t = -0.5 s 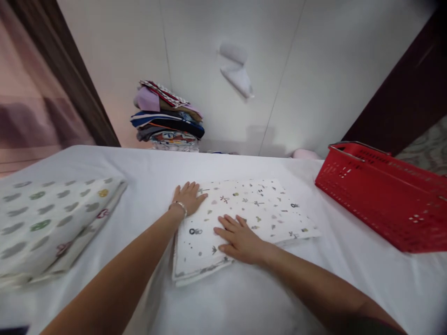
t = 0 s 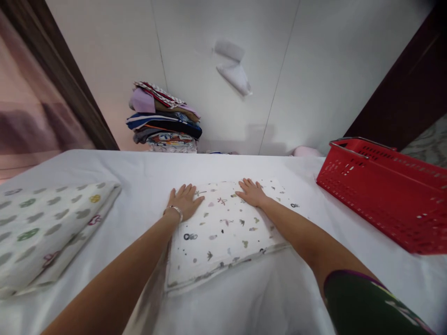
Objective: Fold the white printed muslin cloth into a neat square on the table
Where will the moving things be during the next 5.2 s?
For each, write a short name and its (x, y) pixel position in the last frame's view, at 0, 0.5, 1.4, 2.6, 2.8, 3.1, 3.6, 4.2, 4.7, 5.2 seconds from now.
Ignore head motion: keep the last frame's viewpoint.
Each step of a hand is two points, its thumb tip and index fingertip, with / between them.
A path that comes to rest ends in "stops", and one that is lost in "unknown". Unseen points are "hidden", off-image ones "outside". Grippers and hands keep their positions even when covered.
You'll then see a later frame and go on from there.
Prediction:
white printed muslin cloth: (232, 223) (232, 222) (252, 218) (246, 229) stops
left hand: (202, 197)/(196, 187) (202, 197)/(196, 186) (218, 253)/(212, 227) (202, 283)/(202, 275) (200, 278)/(201, 274) (199, 276)/(198, 279) (204, 287)/(205, 271) (204, 279)/(204, 277) (205, 283)/(202, 275) (199, 276)/(199, 274)
right hand: (236, 191)/(239, 182) (260, 186)/(262, 180) (286, 211)/(284, 202) (257, 254)/(251, 245) (244, 264)/(236, 259) (245, 263)/(237, 261) (246, 265)/(237, 261) (242, 270)/(235, 261) (244, 263)/(237, 260) (243, 263)/(236, 259)

